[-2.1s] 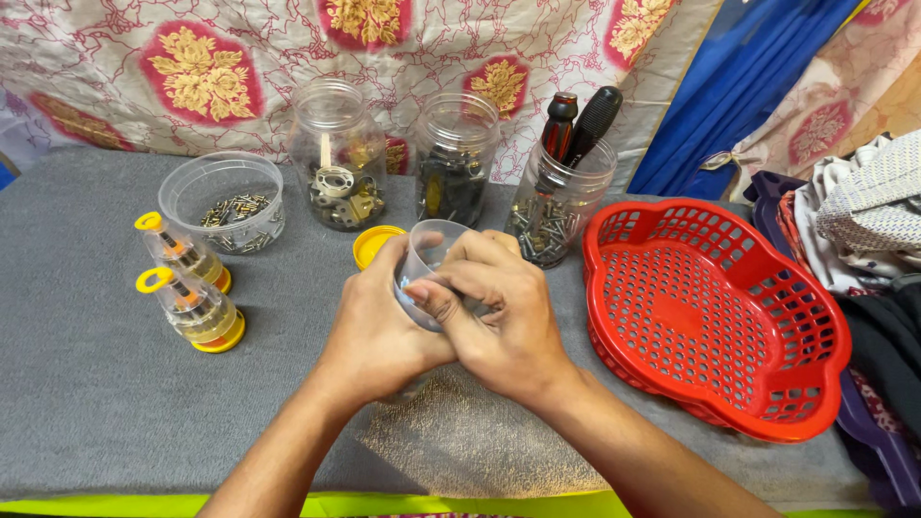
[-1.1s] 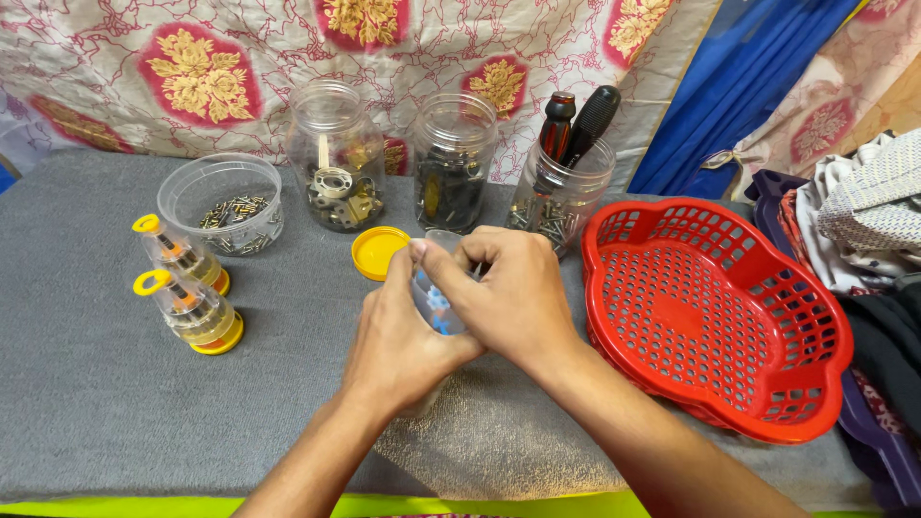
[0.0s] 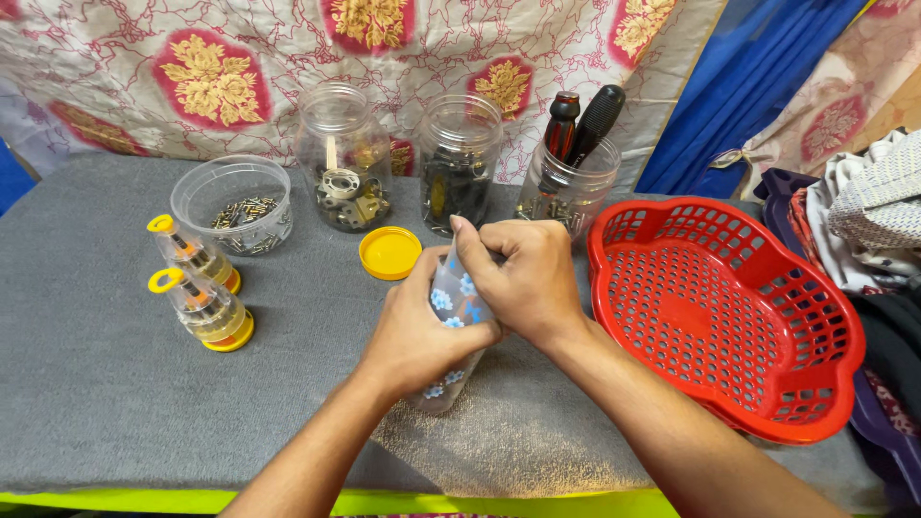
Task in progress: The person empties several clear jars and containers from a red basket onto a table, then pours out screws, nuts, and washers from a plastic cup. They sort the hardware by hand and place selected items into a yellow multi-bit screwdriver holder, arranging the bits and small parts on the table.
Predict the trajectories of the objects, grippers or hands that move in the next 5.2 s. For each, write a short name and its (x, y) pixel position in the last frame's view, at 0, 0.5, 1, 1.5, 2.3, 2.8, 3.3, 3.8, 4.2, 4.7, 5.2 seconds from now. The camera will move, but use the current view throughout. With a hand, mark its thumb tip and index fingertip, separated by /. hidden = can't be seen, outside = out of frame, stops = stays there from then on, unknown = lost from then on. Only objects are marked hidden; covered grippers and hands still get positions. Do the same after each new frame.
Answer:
clear plastic cup with blue flowers: (458, 281) (463, 277) (443, 246) (409, 214) (444, 295) (516, 238) (529, 255) stops
clear plastic cup with blue flowers: (446, 360) (437, 352) (425, 331) (361, 322) (270, 285) (342, 264) (383, 272) (402, 297) (415, 292) (371, 233) (294, 269)
small orange and black screwdriver: hidden hidden hidden (416, 205) (453, 290) (525, 236) (536, 259) stops
bunch of small screws and nuts: hidden hidden hidden hidden hidden (335, 284) (372, 300) (406, 315) (430, 326) (415, 317) (412, 308)
bunch of metal washers and hardware: hidden hidden hidden (388, 284) (440, 334) (502, 276) (513, 290) stops
left hand: (500, 327)/(464, 255) (499, 340)/(479, 260) (467, 320)/(456, 225) (396, 346)/(383, 255) (324, 323)/(246, 252) (367, 311)/(315, 220) (346, 309)/(384, 231) (351, 329)/(412, 265) (360, 303)/(427, 263) (348, 276)/(361, 194) (344, 295)/(257, 258)
right hand: (456, 224)/(477, 255) (457, 224)/(482, 254) (443, 200)/(490, 236) (446, 182)/(463, 201) (437, 336)/(453, 278) (482, 262)/(557, 188) (497, 344)/(539, 295) (438, 380)/(457, 301) (426, 363)/(448, 293) (427, 363)/(438, 303) (389, 359)/(389, 305)

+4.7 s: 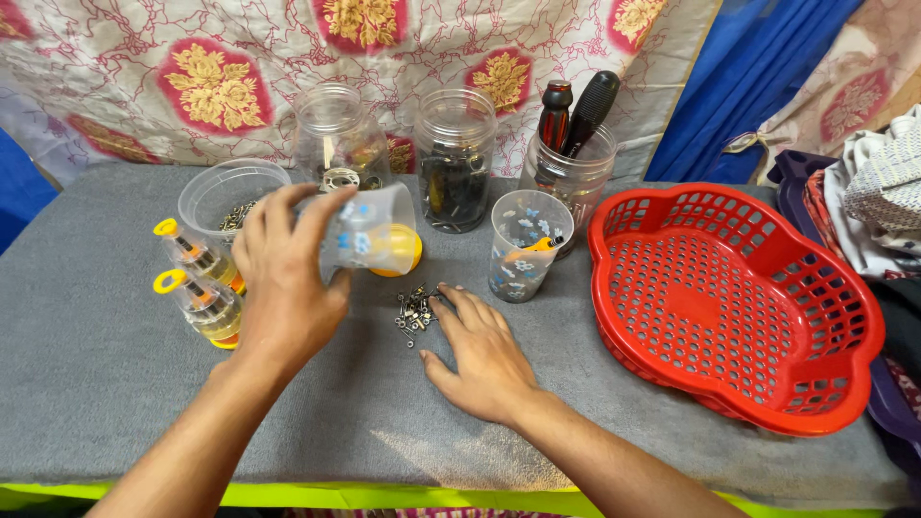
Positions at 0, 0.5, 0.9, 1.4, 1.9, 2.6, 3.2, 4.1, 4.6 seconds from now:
clear plastic cup with blue flowers: (363, 230) (292, 270) (279, 286) (265, 293) (109, 358) (58, 318) (87, 324) stops
small orange and black screwdriver: (532, 249) (532, 249) (532, 249) (532, 249) (532, 249) (532, 249) (532, 249) (538, 241) (491, 192)
bunch of small screws and nuts: (414, 312) (410, 303) (420, 319) (435, 311) (396, 317) (395, 308) (428, 325) stops
left hand: (342, 274)/(349, 191) (341, 292)/(255, 260) (329, 322)/(262, 293) (317, 336)/(260, 296) (199, 386)/(80, 367) (155, 348)/outside (414, 340)/(425, 299) (423, 344)/(420, 310) (386, 275)/(396, 264)
right hand: (427, 358)/(437, 297) (389, 354)/(388, 301) (423, 363)/(432, 308) (355, 368)/(368, 302) (222, 409)/(196, 336) (403, 341)/(403, 321) (488, 332)/(491, 315) (542, 231)/(565, 219) (549, 171)/(540, 177)

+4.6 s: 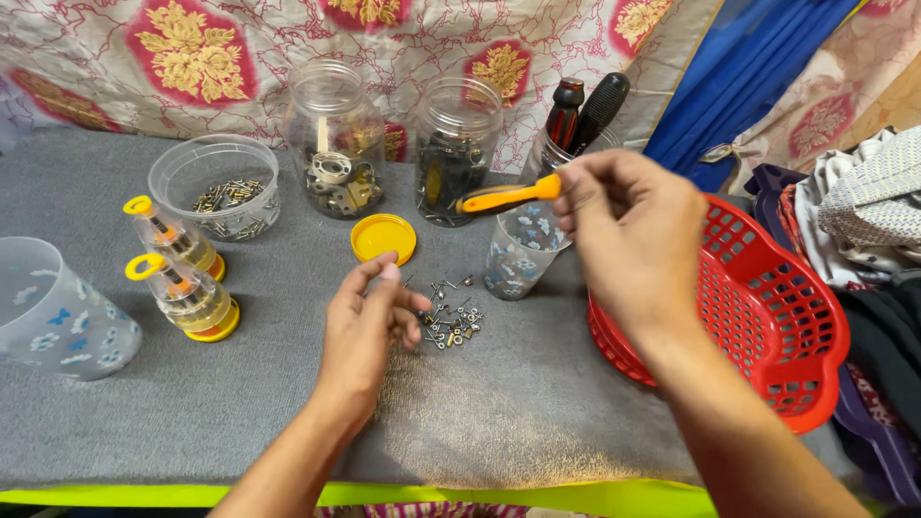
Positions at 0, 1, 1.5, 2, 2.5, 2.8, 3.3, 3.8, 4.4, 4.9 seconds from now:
clear plastic cup with blue flowers: (524, 248) (524, 248) (524, 242) (488, 299) (488, 318) (499, 304) (496, 294) (529, 281) (546, 268) (560, 265)
small orange and black screwdriver: (511, 194) (277, 249) (295, 265) stops
bunch of metal washers and hardware: (509, 279) (509, 279) (520, 256) (511, 316) (507, 329) (498, 319) (474, 310) (453, 305) (454, 305) (428, 291)
left hand: (391, 273)/(399, 261) (324, 276)/(276, 255) (434, 315)/(425, 283) (405, 335)/(392, 289) (410, 341)/(395, 292) (411, 341)/(398, 294) (411, 340)/(404, 292) (411, 340)/(401, 287) (412, 339)/(402, 277) (505, 351)/(496, 306)
right hand: (573, 176)/(561, 181) (512, 297)/(563, 259) (492, 280)/(546, 232) (496, 350)/(504, 267) (499, 366)/(521, 290) (500, 348)/(525, 272) (503, 339)/(518, 260) (535, 327)/(548, 243) (562, 306)/(557, 228) (572, 306)/(573, 226)

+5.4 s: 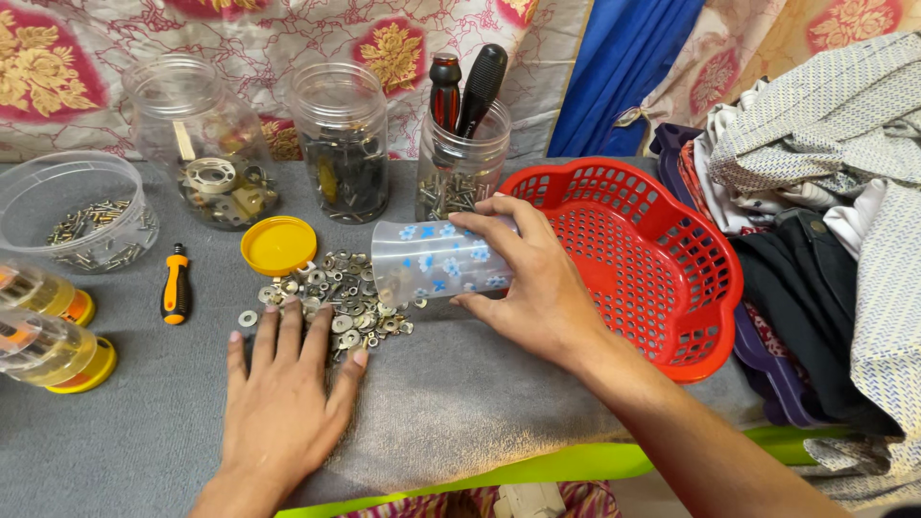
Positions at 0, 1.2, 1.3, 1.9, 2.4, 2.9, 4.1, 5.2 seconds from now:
clear plastic cup with blue flowers: (440, 259) (408, 274) (398, 284) (157, 359) outside outside outside outside
yellow multi-bit screwdriver holder: (66, 357) (66, 357) (66, 357) (66, 357) (66, 357) (66, 357) (44, 368) (271, 349)
clear cover with yellow loop top: (20, 340) (20, 340) (20, 340) (20, 340) (20, 340) (20, 340) outside (294, 296)
bunch of metal washers and hardware: (337, 299) (323, 314) (310, 313) (313, 288) stops
left hand: (358, 358)/(321, 297) (388, 367)/(354, 302) (399, 379)/(368, 316) (270, 387)/(210, 334) outside outside (65, 360)/outside (313, 369)/(253, 302)
right hand: (462, 305)/(458, 218) (426, 316)/(440, 229) (413, 325)/(431, 240) (230, 417)/(270, 311) outside outside (255, 304)/(256, 284) (269, 327)/(294, 306)

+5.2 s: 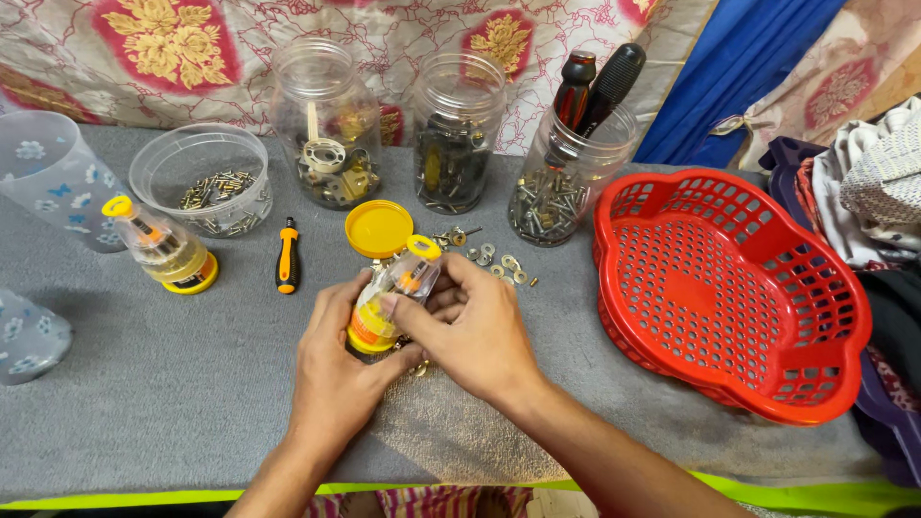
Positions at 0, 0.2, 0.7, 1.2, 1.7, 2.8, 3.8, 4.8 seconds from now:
yellow multi-bit screwdriver holder: (377, 322) (373, 330) (364, 337) (369, 338) (370, 342) (367, 333) (368, 327) (372, 324)
clear cover with yellow loop top: (409, 275) (399, 290) (381, 317) (390, 307) (397, 309) (472, 243) (521, 281) (521, 281)
left hand: (416, 347)/(368, 276) (398, 337)/(372, 306) (399, 355)/(389, 315) (406, 355)/(384, 324) (404, 354)/(386, 325) (399, 346)/(384, 326) (404, 336)/(360, 307) (406, 334)/(366, 301)
right hand: (389, 302)/(405, 284) (379, 330)/(410, 298) (360, 370)/(377, 310) (375, 354)/(393, 280) (386, 363)/(363, 249) (443, 271)/(493, 180) (382, 333)/(377, 289) (400, 301)/(397, 286)

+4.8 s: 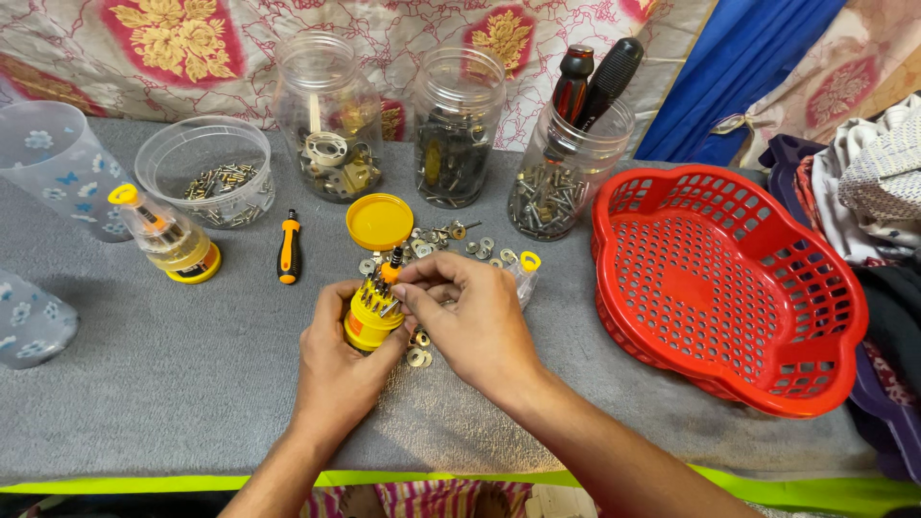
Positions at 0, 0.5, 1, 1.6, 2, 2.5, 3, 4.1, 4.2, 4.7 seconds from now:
yellow multi-bit screwdriver holder: (374, 314) (374, 311) (374, 306) (377, 309) (374, 308) (375, 309) (378, 316) (388, 318) (388, 317) (397, 305)
small metal screwdriver bit: (391, 305) (399, 292) (398, 292) (421, 273) (404, 281) (402, 283) (459, 270) (451, 275) (451, 273) (451, 265)
left hand: (408, 323)/(369, 291) (402, 324)/(368, 289) (403, 319)/(364, 289) (406, 322)/(364, 290) (406, 320)/(363, 286) (402, 321)/(363, 286) (409, 326)/(364, 295) (414, 324)/(371, 295) (414, 321)/(371, 293) (426, 315)/(383, 282)
right hand: (402, 290)/(400, 275) (406, 289)/(405, 279) (407, 292)/(409, 276) (430, 263)/(428, 260) (405, 286)/(410, 272) (407, 286)/(412, 283) (444, 277)/(446, 276) (438, 294)/(438, 276) (442, 288)/(439, 271) (448, 280)/(442, 272)

